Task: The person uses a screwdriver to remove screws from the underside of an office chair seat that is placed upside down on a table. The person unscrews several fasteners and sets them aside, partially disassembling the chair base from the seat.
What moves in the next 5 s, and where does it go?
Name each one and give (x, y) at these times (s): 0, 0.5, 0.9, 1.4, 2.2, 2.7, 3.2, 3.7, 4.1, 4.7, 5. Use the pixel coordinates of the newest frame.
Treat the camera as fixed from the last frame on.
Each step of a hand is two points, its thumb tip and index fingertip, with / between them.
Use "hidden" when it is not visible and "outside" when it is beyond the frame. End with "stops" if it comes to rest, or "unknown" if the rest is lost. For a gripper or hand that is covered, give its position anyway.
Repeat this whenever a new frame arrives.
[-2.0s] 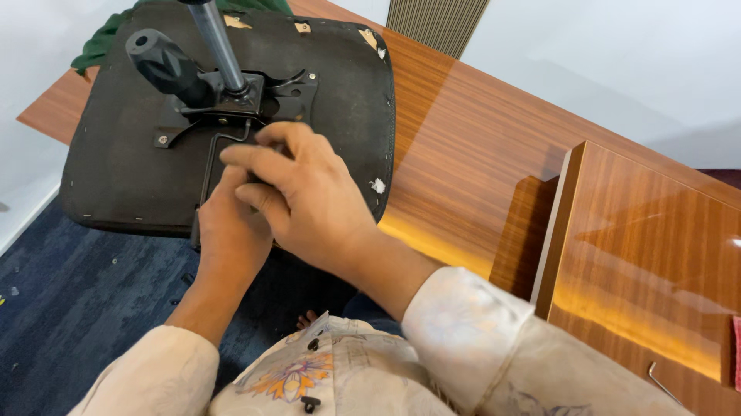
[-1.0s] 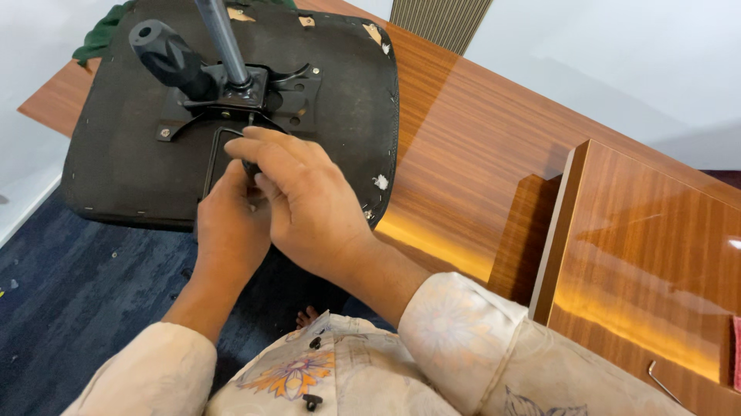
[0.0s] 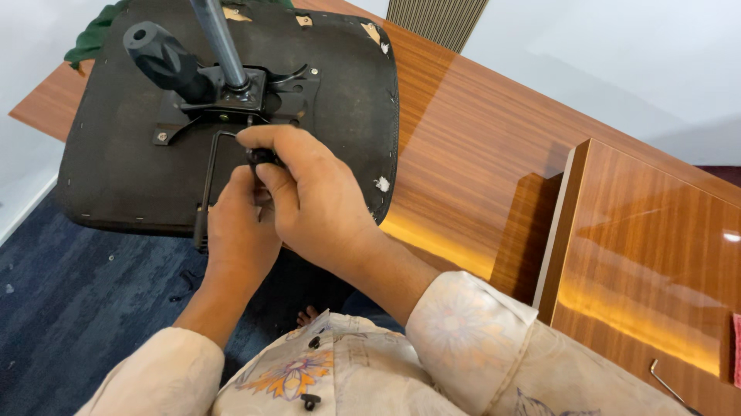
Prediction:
black-handled screwdriver: (263, 161) (259, 163) (256, 161) (256, 171) (242, 164) (245, 179) (254, 179) (233, 177) (215, 176) (224, 192) (220, 180)
left hand: (279, 193)/(265, 186) (285, 188)/(267, 181) (291, 194)/(276, 182) (291, 195)/(278, 181) (283, 198)/(267, 185) (286, 195)/(261, 176) (276, 198)/(266, 186) (277, 203)/(250, 190) (258, 198)/(241, 187) (253, 199)/(241, 193) (246, 205)/(234, 185)
right hand: (265, 166)/(242, 134) (262, 175)/(245, 148) (261, 168)/(234, 137) (250, 166)/(232, 152) (235, 197)/(222, 177) (238, 192)/(222, 165) (263, 183)/(232, 158) (222, 186)/(211, 168) (210, 185)/(185, 149) (219, 210)/(206, 175) (235, 187)/(200, 158)

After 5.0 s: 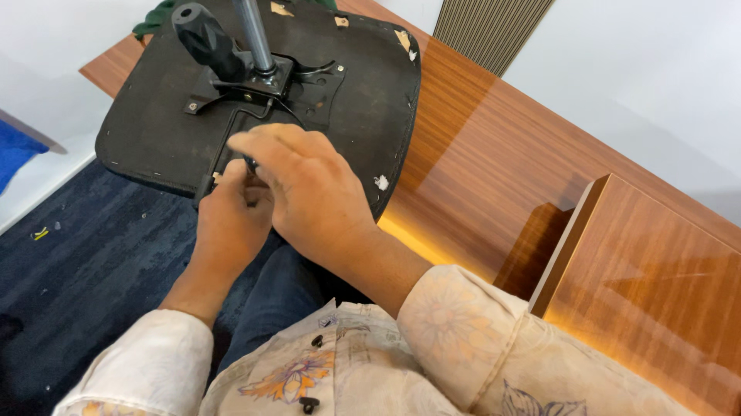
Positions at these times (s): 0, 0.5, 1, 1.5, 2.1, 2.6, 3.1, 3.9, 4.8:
black-handled screwdriver: (251, 165) (251, 163) (258, 170) (251, 167) hidden hidden hidden hidden (239, 176)
left hand: (271, 193)/(262, 172) (293, 196)/(276, 175) (292, 191)/(274, 180) (287, 190)/(274, 176) (274, 197)/(267, 181) (264, 197)/(262, 174) (276, 202)/(274, 194) (275, 196)/(269, 184) (270, 203)/(262, 187)
right hand: (266, 173)/(238, 142) (250, 174)/(235, 144) (252, 174)/(245, 158) (233, 177)/(264, 159) (241, 172)/(269, 155) (246, 177)/(268, 149) (252, 210)/(231, 195) (242, 203)/(237, 171) (212, 206)/(240, 166)

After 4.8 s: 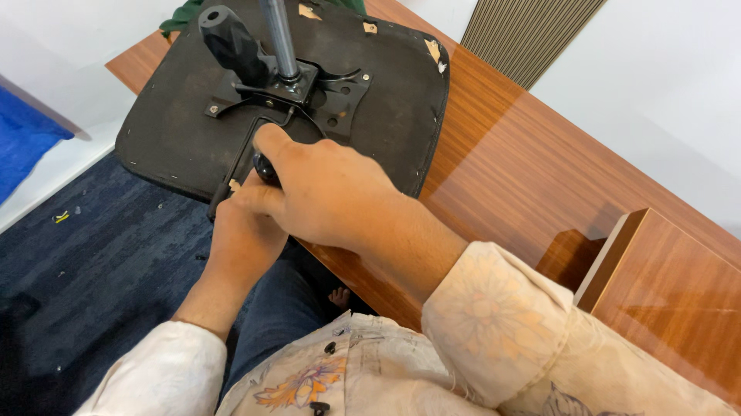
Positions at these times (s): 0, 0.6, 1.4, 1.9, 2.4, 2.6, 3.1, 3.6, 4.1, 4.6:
black-handled screwdriver: (265, 170) (261, 188) (290, 207) (313, 196) (366, 197) (382, 195) (384, 208) (421, 176) (419, 195) (425, 201)
silver screw: hidden hidden hidden hidden (342, 196) (360, 199) hidden hidden hidden (323, 185)
left hand: (291, 199)/(284, 182) (292, 210)/(291, 206) (290, 213)/(290, 184) (301, 229)/(286, 184) (301, 246)/(302, 197) (302, 238)/(304, 194) (312, 210)/(318, 181) (304, 199)/(300, 195) (281, 197)/(273, 189) (300, 177)/(299, 167)
right hand: (241, 197)/(269, 159) (238, 209)/(274, 179) (303, 225)/(274, 213) (320, 217)/(299, 198) (370, 218)/(357, 191) (387, 216)/(377, 192) (383, 231)/(369, 209) (417, 183)/(417, 162) (407, 212)/(426, 196) (420, 220)/(436, 205)

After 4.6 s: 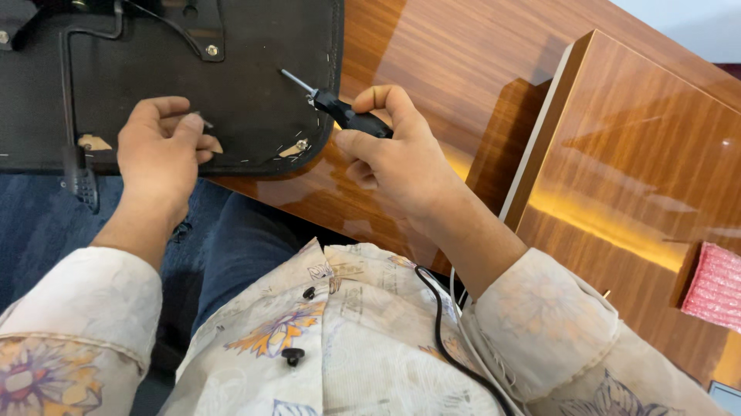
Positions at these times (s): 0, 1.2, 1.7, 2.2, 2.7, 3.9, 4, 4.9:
black-handled screwdriver: (342, 111) (358, 119) (358, 128) (357, 143) (336, 119) hidden hidden (270, 122)
silver screw: (206, 122) (249, 113) (249, 113) (249, 113) (249, 113) (249, 113) (249, 113) hidden
left hand: (194, 120)/(189, 107) (289, 186)/(295, 140) (284, 177)/(296, 135) (285, 177)/(298, 137) (289, 176)/(296, 139) (300, 179)/(304, 165) (299, 181)/(304, 159) (304, 136)/(299, 123)
right hand: (340, 136)/(357, 113) (345, 137)/(348, 109) (344, 154)/(343, 117) (345, 168)/(338, 132) (321, 140)/(334, 98) (243, 131)/(268, 102) (256, 139)/(277, 107) (275, 134)/(275, 115)

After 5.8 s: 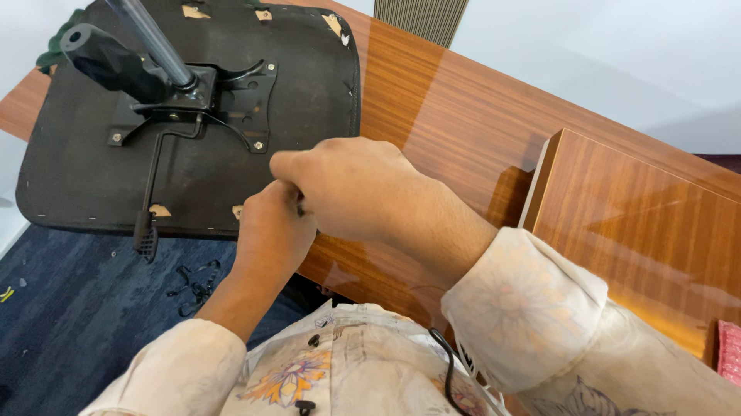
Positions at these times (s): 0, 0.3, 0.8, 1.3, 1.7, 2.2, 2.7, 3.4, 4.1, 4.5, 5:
black-handled screwdriver: (300, 201) (289, 183) (292, 202) (302, 192) (302, 177) (309, 202) (304, 207) (297, 212) (299, 188) (284, 189) (290, 188)
left hand: (313, 202)/(308, 196) (315, 193)/(303, 182) (302, 199)/(302, 189) (314, 198)/(312, 180) (309, 198)/(314, 180) (321, 204)/(307, 187) (315, 204)/(304, 191) (322, 211)/(314, 195) (312, 199)/(307, 186) (313, 206)/(302, 189) (297, 205)/(292, 198)
right hand: (306, 204)/(299, 190) (282, 203)/(289, 166) (302, 206)/(282, 191) (323, 197)/(303, 191) (285, 188)/(296, 166) (327, 209)/(315, 205) (290, 213)/(295, 188) (304, 218)/(285, 198) (260, 202)/(277, 172) (273, 214)/(270, 169) (272, 221)/(264, 177)

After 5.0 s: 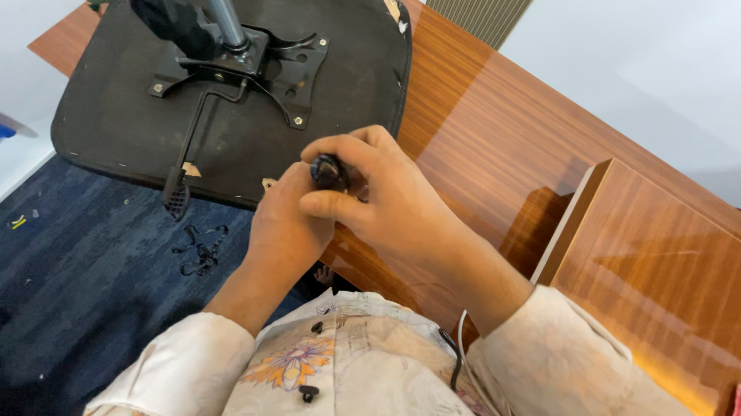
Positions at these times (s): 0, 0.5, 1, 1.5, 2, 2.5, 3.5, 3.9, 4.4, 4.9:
black-handled screwdriver: (328, 172) (338, 166) (340, 152) (351, 151) (356, 153) (337, 136) (320, 153) (321, 142) (304, 173) (331, 162)
left hand: (327, 190)/(324, 182) (335, 184)/(336, 170) (337, 192)/(333, 178) (351, 190)/(344, 163) (344, 182)/(339, 172) (343, 173)/(338, 154) (342, 179)/(328, 153) (328, 171)/(313, 158) (336, 189)/(319, 181) (341, 184)/(335, 158)
right hand: (310, 204)/(309, 157) (313, 173)/(306, 147) (327, 162)/(323, 138) (344, 163)/(340, 132) (338, 169)/(348, 137) (345, 146)/(327, 117) (318, 160)/(303, 137) (306, 185)/(298, 170) (308, 198)/(319, 144) (329, 182)/(318, 141)

